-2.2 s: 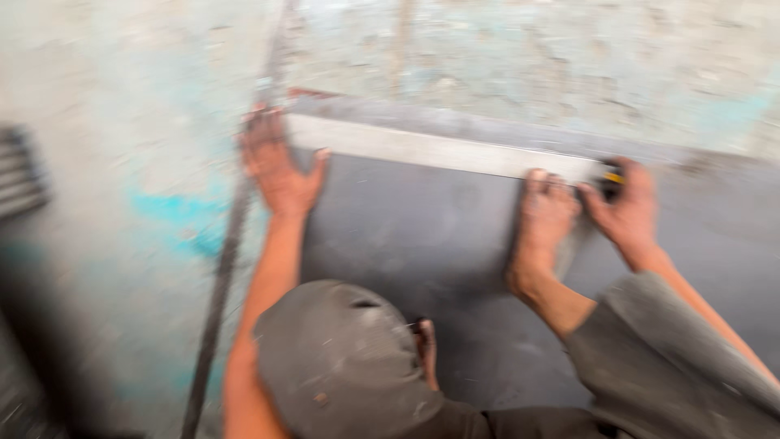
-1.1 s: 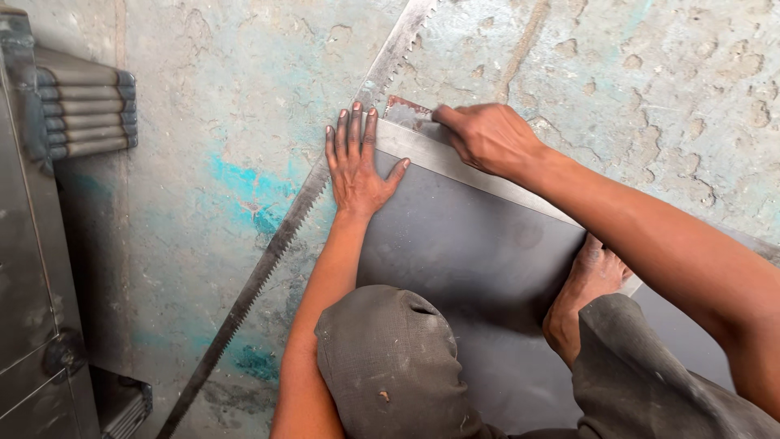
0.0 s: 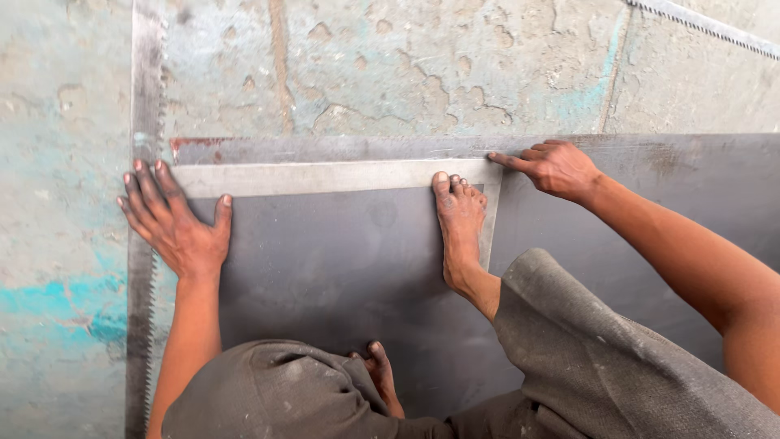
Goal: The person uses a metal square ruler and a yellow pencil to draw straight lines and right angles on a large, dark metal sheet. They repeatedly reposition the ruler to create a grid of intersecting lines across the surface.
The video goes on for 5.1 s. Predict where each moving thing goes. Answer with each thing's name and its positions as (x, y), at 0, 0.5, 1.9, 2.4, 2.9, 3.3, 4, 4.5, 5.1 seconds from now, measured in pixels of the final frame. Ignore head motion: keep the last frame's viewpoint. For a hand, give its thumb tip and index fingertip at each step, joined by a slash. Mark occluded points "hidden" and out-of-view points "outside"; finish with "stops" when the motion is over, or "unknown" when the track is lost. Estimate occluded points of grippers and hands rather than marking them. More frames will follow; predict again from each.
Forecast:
metal L-shaped square ruler: (353, 176) (363, 174) (361, 164) (367, 166) (364, 168) (367, 167) (363, 165) (330, 167) (336, 165)
short yellow pencil: hidden (505, 177) (496, 174) (497, 175) (497, 177) (497, 176) (473, 133) (264, 126) hidden
left hand: (229, 192)/(158, 163) (229, 187)/(151, 155) (228, 182)/(159, 148) (229, 182)/(159, 148) (227, 184)/(161, 154) (225, 186)/(161, 156) (232, 182)/(163, 150) (233, 179)/(141, 147) (240, 182)/(151, 149)
right hand: (530, 162)/(488, 151) (484, 185)/(503, 157) (479, 176)/(498, 147) (479, 178)/(498, 150) (480, 180)/(499, 151) (479, 179)/(498, 150) (480, 142)/(476, 132) (296, 129)/(275, 120) (371, 137)/(328, 143)

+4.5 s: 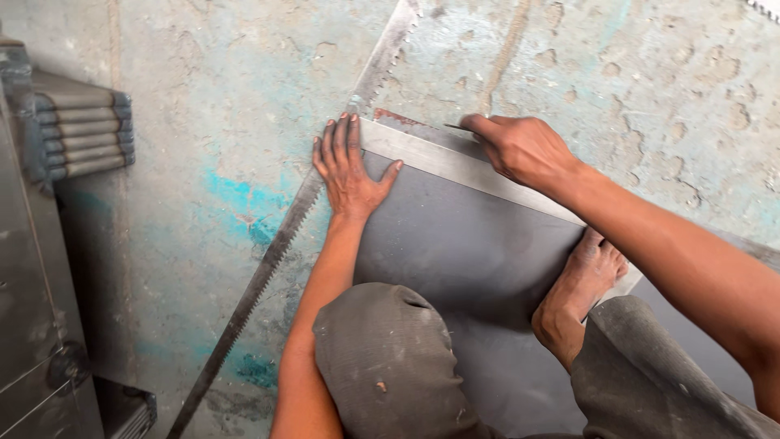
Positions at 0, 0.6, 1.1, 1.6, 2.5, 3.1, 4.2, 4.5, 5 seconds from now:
metal L-shaped square ruler: (494, 182) (497, 181) (509, 187) (517, 187) (602, 170) (622, 127) outside outside outside
short yellow pencil: (458, 127) hidden hidden (676, 225) hidden hidden hidden outside outside
left hand: (404, 159)/(354, 109) (406, 162)/(357, 112) (396, 162)/(351, 116) (392, 162)/(353, 114) (457, 186)/(453, 139) (531, 172)/(524, 150) outside outside outside
right hand: (485, 140)/(469, 125) (538, 168)/(494, 157) (646, 219)/(600, 195) (675, 242)/(686, 224) (675, 271)/(704, 268) outside outside outside outside

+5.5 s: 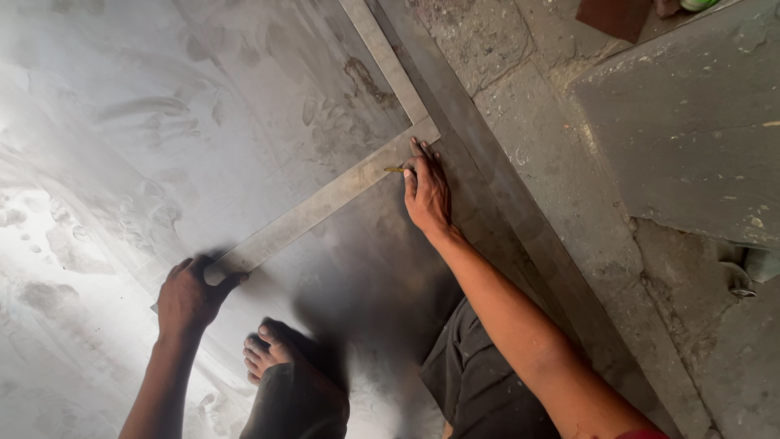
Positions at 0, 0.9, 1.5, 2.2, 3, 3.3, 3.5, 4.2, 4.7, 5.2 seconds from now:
metal L-shaped square ruler: (331, 198) (326, 198) (328, 198) (327, 198) (330, 197) (330, 197) (330, 196) (329, 197) (326, 199) (314, 205)
short yellow pencil: (397, 169) (402, 179) (415, 161) (414, 183) (412, 168) (406, 171) (403, 174) (412, 166) (419, 160) (406, 169)
left hand: (248, 279)/(216, 258) (252, 276)/(217, 262) (246, 281)/(215, 264) (247, 278)/(218, 261) (248, 278)/(219, 261) (248, 278)/(218, 262) (249, 276)/(218, 261) (248, 276)/(216, 260) (248, 278)/(214, 258) (231, 290)/(200, 279)
right hand: (405, 164)/(409, 145) (403, 186)/(398, 175) (412, 163)/(418, 140) (411, 189)/(409, 178) (409, 173)/(407, 166) (403, 177)/(401, 168) (401, 180)/(398, 170) (437, 223)/(435, 221) (419, 163)/(424, 148) (405, 171)/(414, 140)

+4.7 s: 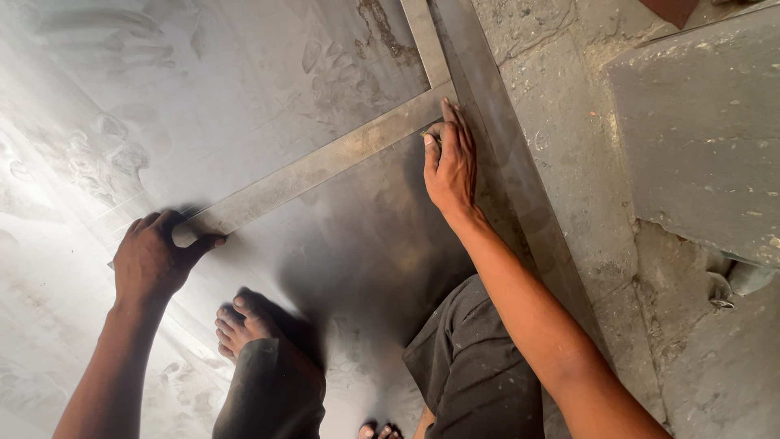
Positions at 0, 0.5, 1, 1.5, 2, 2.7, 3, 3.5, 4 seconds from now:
metal L-shaped square ruler: (319, 166) (306, 171) (259, 203) (266, 196) (264, 201) (263, 199) (266, 199) (264, 196) (260, 193)
short yellow pencil: (429, 134) (412, 142) (366, 182) hidden hidden (361, 178) (362, 176) (293, 207) (267, 223)
left hand: (225, 244)/(186, 218) (204, 255)/(169, 239) (150, 292)/(120, 273) (157, 281)/(129, 254) (165, 285)/(141, 261) (159, 287)/(138, 260) (162, 287)/(142, 260) (167, 278)/(142, 254) (175, 273)/(142, 255)
right hand: (428, 138)/(436, 121) (411, 144)/(425, 110) (364, 182)/(368, 184) (350, 189)/(355, 188) (355, 184)/(360, 181) (360, 178)/(364, 177) (361, 179)/(366, 179) (293, 209)/(297, 204) (267, 229)/(262, 218)

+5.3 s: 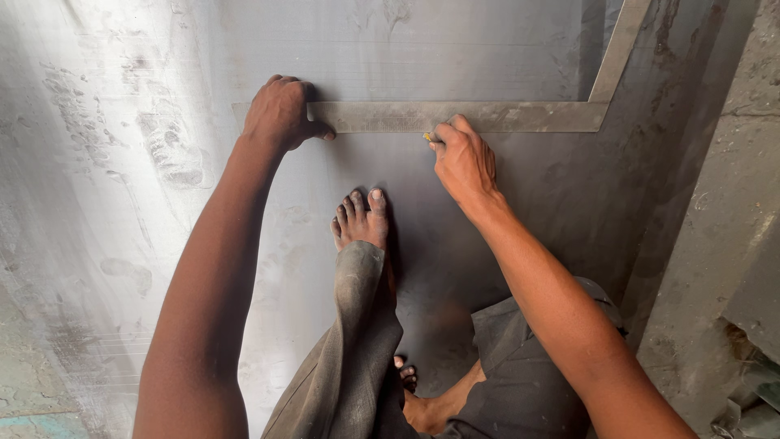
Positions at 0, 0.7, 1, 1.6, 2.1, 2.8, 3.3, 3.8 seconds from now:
metal L-shaped square ruler: (445, 116) (451, 117) (438, 119) (441, 120) (434, 120) (483, 125) (502, 124) (471, 119)
short yellow pencil: (430, 138) (445, 187) (496, 179) (527, 150) (523, 149) (589, 145) (577, 143) (564, 141)
left hand: (326, 140)/(311, 109) (328, 139)/(315, 110) (328, 141)/(319, 109) (322, 142)/(312, 107) (313, 143)/(303, 106) (326, 146)/(309, 111) (338, 137)/(325, 107) (307, 139)/(289, 104)
right hand: (434, 143)/(436, 144) (440, 188)/(441, 187) (494, 177)/(498, 174) (525, 150)/(557, 124) (523, 152)/(552, 124) (587, 147)/(628, 126) (592, 146)/(626, 130) (564, 146)/(583, 130)

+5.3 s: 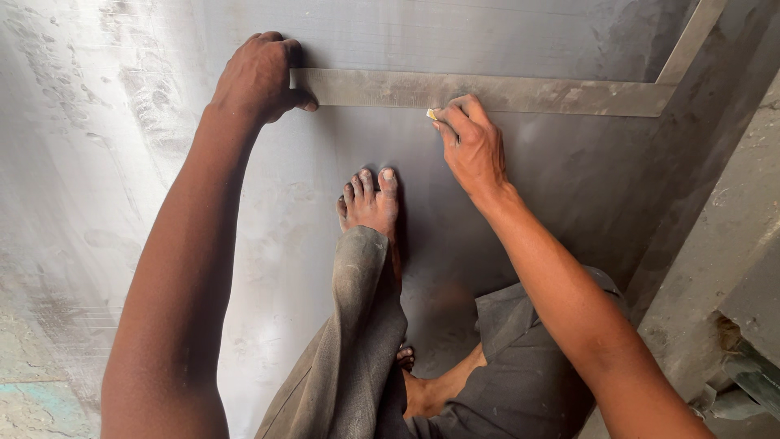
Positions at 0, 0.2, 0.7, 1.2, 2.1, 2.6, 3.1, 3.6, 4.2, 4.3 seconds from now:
metal L-shaped square ruler: (487, 93) (488, 92) (485, 94) (511, 103) (532, 100) stops
short yellow pencil: (435, 116) (434, 112) (588, 121) (646, 129) (648, 125) stops
left hand: (308, 111)/(297, 64) (308, 109)/(298, 65) (305, 106)/(303, 72) (337, 113)/(313, 82) (355, 112)/(344, 71) stops
right hand: (436, 123)/(439, 118) (436, 125)/(439, 122) (584, 128)/(602, 116) (647, 129)/(668, 117) (651, 130)/(651, 130) (655, 126)/(651, 127) (651, 126)/(647, 127) stops

